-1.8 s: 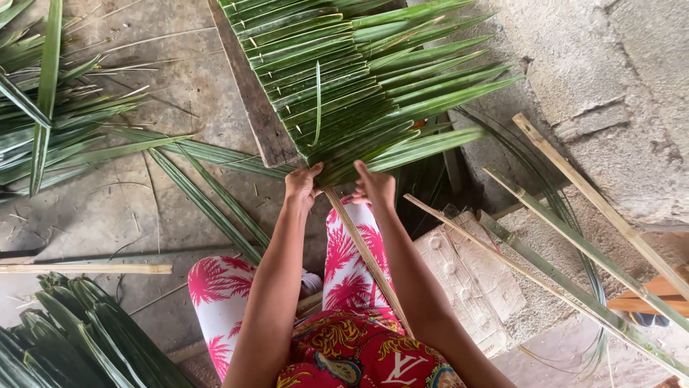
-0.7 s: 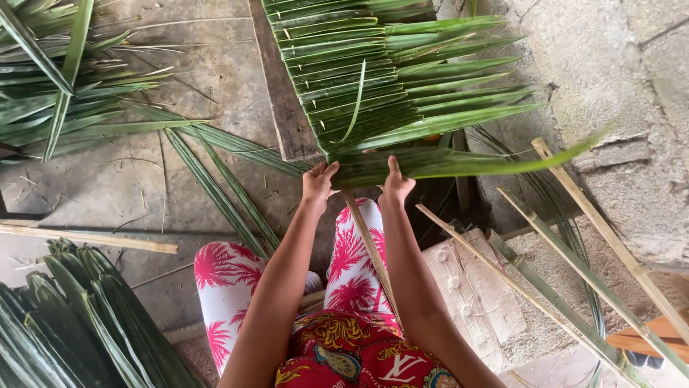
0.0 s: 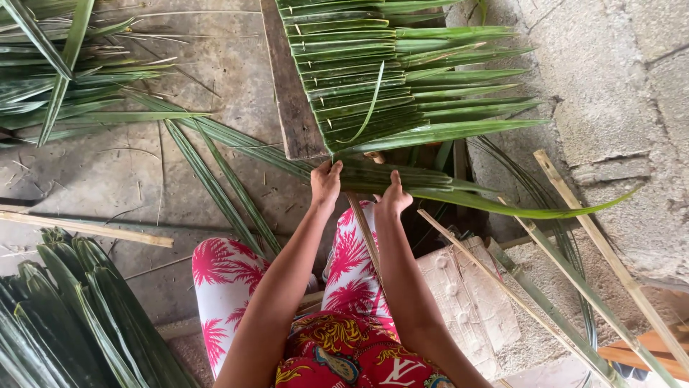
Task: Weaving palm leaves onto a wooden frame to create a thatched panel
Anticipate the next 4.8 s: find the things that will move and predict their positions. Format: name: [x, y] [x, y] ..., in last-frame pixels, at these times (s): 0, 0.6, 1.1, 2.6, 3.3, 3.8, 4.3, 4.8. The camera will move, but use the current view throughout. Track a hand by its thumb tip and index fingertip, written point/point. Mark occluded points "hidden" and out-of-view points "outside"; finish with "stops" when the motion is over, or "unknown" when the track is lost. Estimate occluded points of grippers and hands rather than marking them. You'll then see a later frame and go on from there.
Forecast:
long folded green palm leaf: [420, 183] [416, 159] [412, 143] [403, 153] [405, 150] stops
thin green stitching strip: [374, 103] [374, 103] [374, 103] [374, 103] [374, 103] [345, 125] [337, 144] [346, 154]
left hand: [339, 164]/[341, 167] [331, 175]/[353, 179] [332, 149]/[332, 158] [333, 153]/[336, 163] [311, 124]/[318, 103] [332, 100]/[333, 97] [330, 140]/[331, 138] [338, 145]/[339, 146]
right hand: [394, 168]/[398, 188] [392, 145]/[396, 162] [391, 137]/[392, 151] [373, 146]/[376, 164] [348, 148]/[371, 160] [345, 144]/[363, 156] [343, 146]/[355, 157] [341, 144]/[351, 153]

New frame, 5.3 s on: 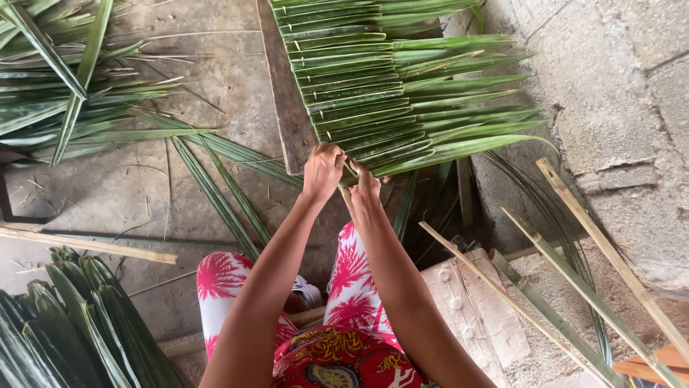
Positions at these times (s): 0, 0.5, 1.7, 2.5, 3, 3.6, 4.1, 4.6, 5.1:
thin green stitching strip: [348, 166] [344, 155] [337, 177] [339, 176] [339, 176] [341, 175] [345, 166] hidden hidden
left hand: [343, 160]/[342, 160] [336, 167]/[338, 157] [333, 187]/[336, 188] [338, 185]/[340, 186] [336, 185]/[341, 188] [337, 178]/[340, 178] [349, 165]/[347, 170] [370, 210]/[370, 208] [383, 238]/[384, 236]
right hand: [348, 157]/[363, 171] [353, 145]/[352, 159] [350, 159]/[362, 172] [350, 160]/[360, 170] [348, 161]/[357, 171] [346, 157]/[354, 168] [351, 171]/[355, 178] [347, 166]/[363, 180] [341, 163]/[357, 176]

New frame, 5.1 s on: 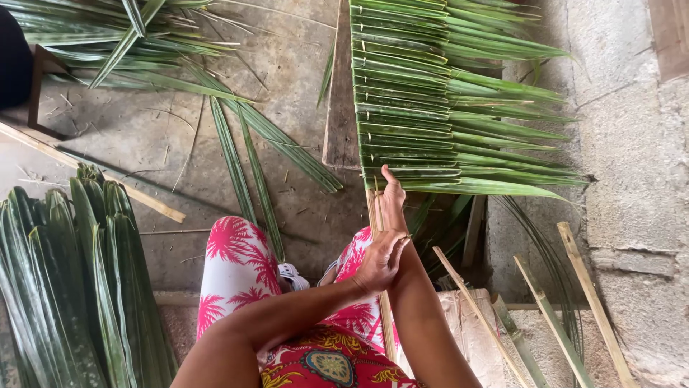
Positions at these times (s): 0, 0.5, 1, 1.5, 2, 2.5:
thatched palm leaf panel on a bamboo stick: [426, 95] [430, 100] [431, 97] [413, 77] stops
left hand: [407, 243]/[409, 242] [413, 287]/[420, 252] [291, 264]/[291, 269] [146, 286]/[143, 289] [110, 318]/[61, 328] [58, 328]/[54, 330]
right hand: [380, 164]/[387, 181] [398, 165]/[380, 173] [392, 188]/[382, 190] [392, 185]/[376, 190] [395, 201]/[389, 201] [394, 202]/[392, 203]

